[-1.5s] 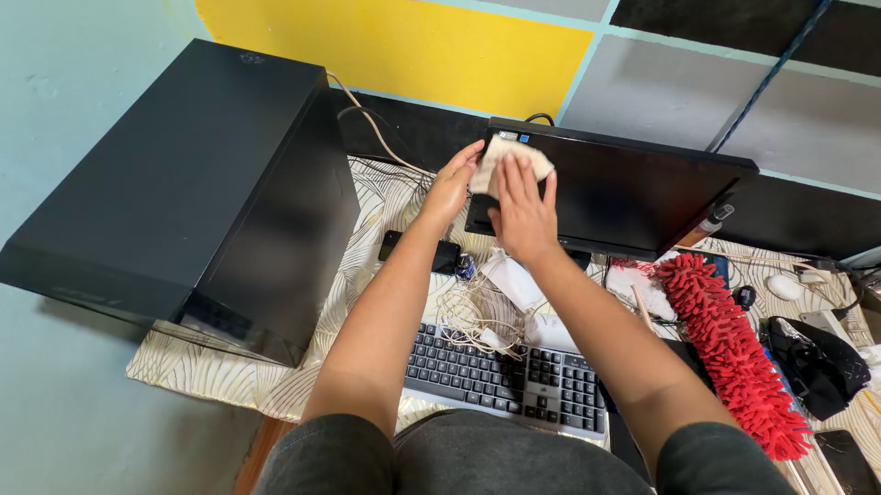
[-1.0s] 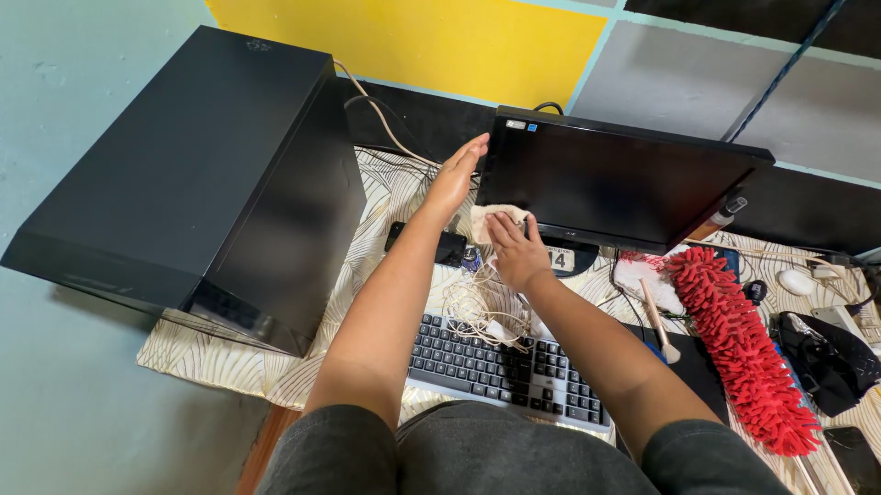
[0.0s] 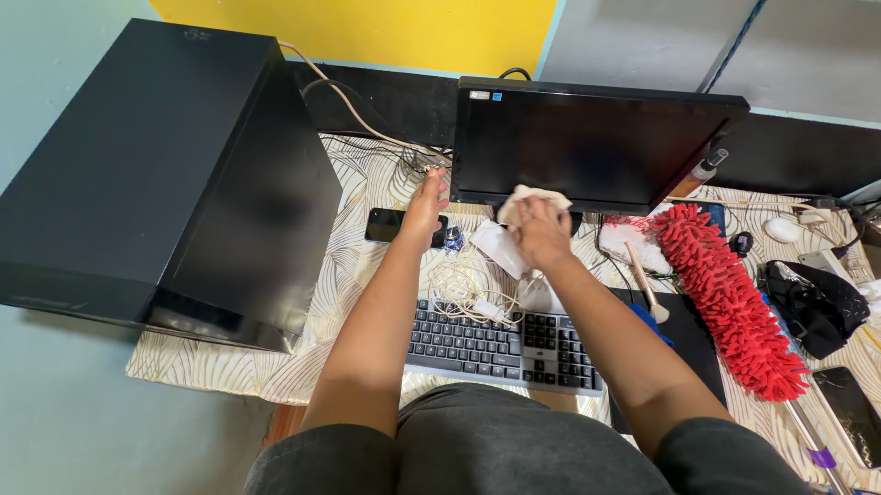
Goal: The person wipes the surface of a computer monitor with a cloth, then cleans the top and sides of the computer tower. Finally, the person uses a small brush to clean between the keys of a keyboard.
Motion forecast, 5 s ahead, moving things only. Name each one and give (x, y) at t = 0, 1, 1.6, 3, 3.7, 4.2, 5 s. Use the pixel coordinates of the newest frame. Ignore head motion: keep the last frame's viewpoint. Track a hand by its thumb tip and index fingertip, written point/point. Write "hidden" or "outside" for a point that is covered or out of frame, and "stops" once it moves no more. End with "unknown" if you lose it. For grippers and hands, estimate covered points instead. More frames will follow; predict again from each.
cream cleaning cloth: (533, 203) (569, 205) (528, 198) (515, 224) (508, 210) (490, 213) (509, 214)
left hand: (433, 171)/(443, 170) (462, 179)/(459, 184) (452, 184)/(453, 188) (506, 219)/(510, 209) (501, 215)/(492, 200) (486, 218)/(481, 203) (501, 225)/(496, 213)
right hand: (511, 227)/(519, 200) (552, 233)/(565, 202) (518, 224)/(523, 196) (520, 217)/(522, 211) (523, 208)/(523, 200) (508, 217)/(499, 199) (526, 219)/(519, 199)

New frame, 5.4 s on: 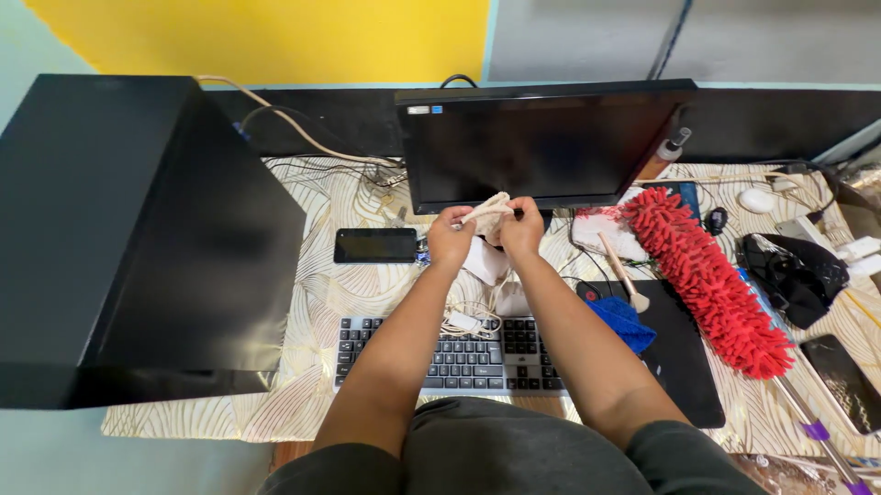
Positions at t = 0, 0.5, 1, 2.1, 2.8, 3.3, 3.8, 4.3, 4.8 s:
cream cleaning cloth: (489, 213) (564, 208) (592, 204) (677, 79) (462, 98) (403, 100) (415, 104) (419, 99) (418, 188)
left hand: (473, 222)/(468, 210) (493, 221)/(490, 211) (517, 212)/(517, 201) (484, 200)/(477, 188) (443, 194)/(409, 164) (433, 200)/(407, 165) (410, 116)/(386, 79) (415, 115)/(408, 89) (422, 193)/(409, 176)
right hand: (505, 209)/(506, 204) (584, 199)/(588, 194) (612, 195)/(603, 181) (666, 99)/(668, 88) (459, 112)/(450, 107) (402, 110)/(380, 90) (443, 92)/(440, 64) (456, 115)/(448, 98) (456, 116)/(450, 101)

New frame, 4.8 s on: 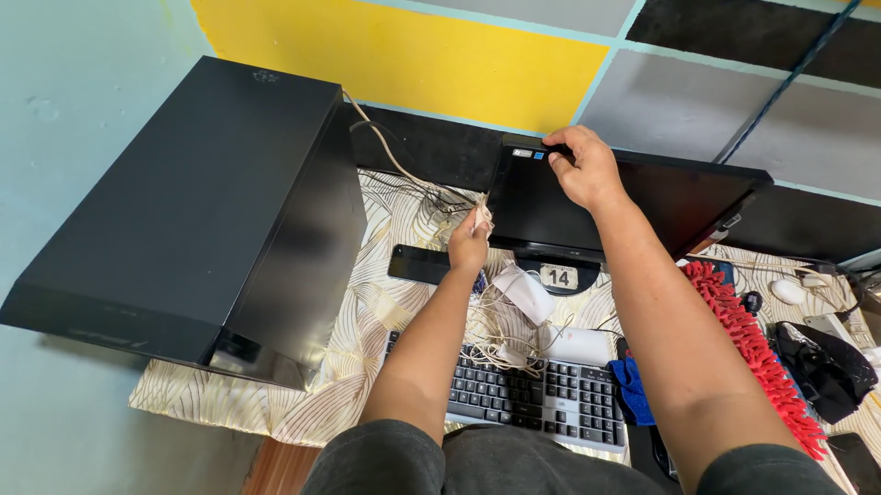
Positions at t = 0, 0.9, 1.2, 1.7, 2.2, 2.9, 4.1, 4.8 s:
cream cleaning cloth: (482, 216) (493, 194) (496, 179) (494, 178) (474, 225) (470, 247) (485, 252) (464, 249)
left hand: (485, 222)/(476, 203) (497, 199)/(485, 177) (505, 183)/(489, 164) (502, 182)/(489, 169) (477, 226)/(474, 219) (469, 238)/(464, 234) (483, 257)/(477, 247) (466, 257)/(463, 254)
right hand: (553, 158)/(550, 144) (593, 163)/(582, 144) (590, 164)/(580, 143) (587, 169)/(579, 147) (588, 173)/(581, 147) (634, 233)/(623, 222) (506, 268)/(497, 241) (477, 267)/(474, 253)

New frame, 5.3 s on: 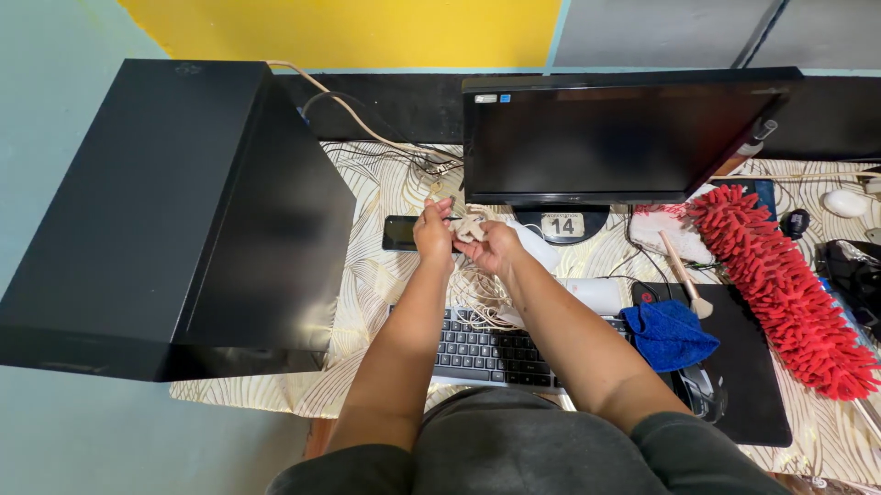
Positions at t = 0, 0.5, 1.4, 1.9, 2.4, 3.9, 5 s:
cream cleaning cloth: (469, 227) (538, 209) (685, 204) (775, 108) (637, 63) (172, 198) (165, 246)
left hand: (428, 201)/(449, 201) (451, 195)/(468, 194) (486, 185)/(477, 176) (509, 179)/(502, 166) (488, 181)/(480, 160) (28, 273)/(36, 231) outside/(13, 207)
right hand: (483, 223)/(466, 222) (553, 203)/(538, 195) (700, 194)/(693, 185) (771, 109)/(785, 87) (621, 97)/(633, 58) (200, 231)/(177, 198) (194, 283)/(160, 253)

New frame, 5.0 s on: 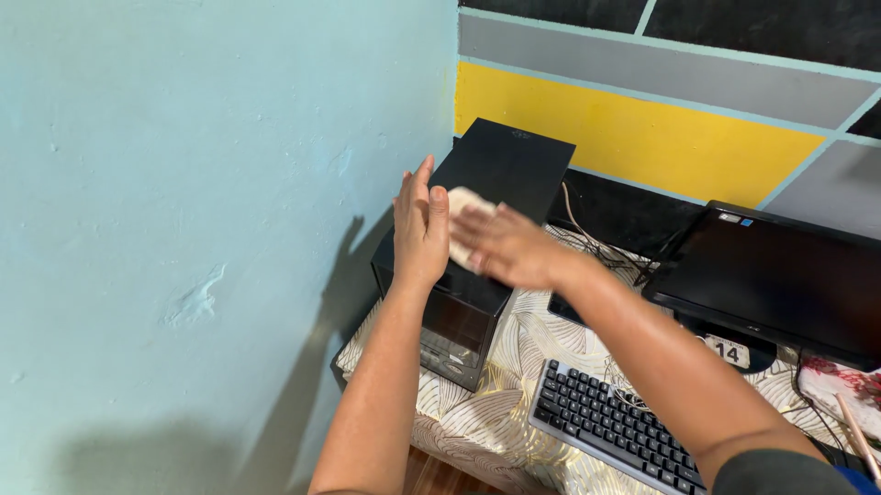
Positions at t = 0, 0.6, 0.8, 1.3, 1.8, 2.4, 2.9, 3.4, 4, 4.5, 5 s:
cream cleaning cloth: (468, 220) (489, 176) (455, 219) (479, 139) (475, 197) (517, 157) (477, 193) (495, 164) (516, 137) stops
left hand: (439, 190)/(429, 159) (418, 187)/(411, 156) (427, 190)/(418, 157) (430, 193)/(418, 162) (439, 194)/(425, 162) (450, 191)/(436, 164) (469, 204)/(463, 179) (505, 193)/(493, 172) (526, 170)/(522, 136) (526, 163)/(521, 138) (526, 154)/(522, 134)
right hand: (476, 252)/(455, 223) (492, 206)/(480, 180) (454, 259)/(434, 230) (474, 162)/(469, 139) (483, 232)/(468, 206) (514, 186)/(507, 159) (477, 228)/(460, 201) (542, 191)/(531, 170) (545, 192)/(533, 175) (538, 195)/(526, 177) (539, 198)/(527, 175)

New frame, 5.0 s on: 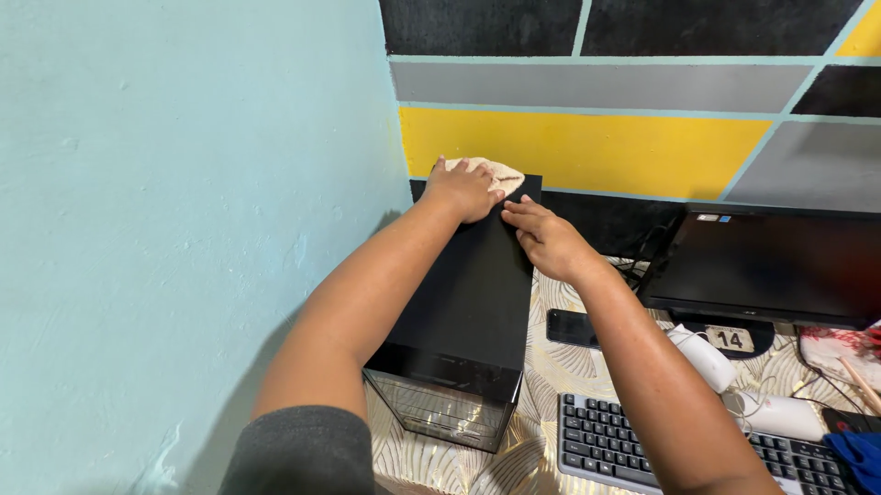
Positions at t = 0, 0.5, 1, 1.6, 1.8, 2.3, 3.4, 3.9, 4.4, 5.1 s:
cream cleaning cloth: (487, 175) (469, 189) (480, 209) (482, 210) (483, 212) (483, 216) (480, 208) (479, 223) (478, 212) (486, 191)
left hand: (499, 192)/(489, 170) (491, 225)/(474, 197) (456, 219)/(476, 198) (463, 211)/(464, 193) (466, 214)/(467, 194) (473, 207)/(474, 196) (465, 205)/(455, 178) (470, 178)/(472, 187) (457, 206)/(462, 197) (476, 198)/(484, 174)
right hand: (524, 236)/(505, 213) (523, 234)/(506, 212) (524, 236)/(505, 216) (519, 233)/(500, 217) (515, 229)/(508, 215) (489, 223)/(508, 217) (488, 233)/(489, 211) (487, 242)/(482, 184) (493, 233)/(490, 201) (496, 212)/(494, 179)

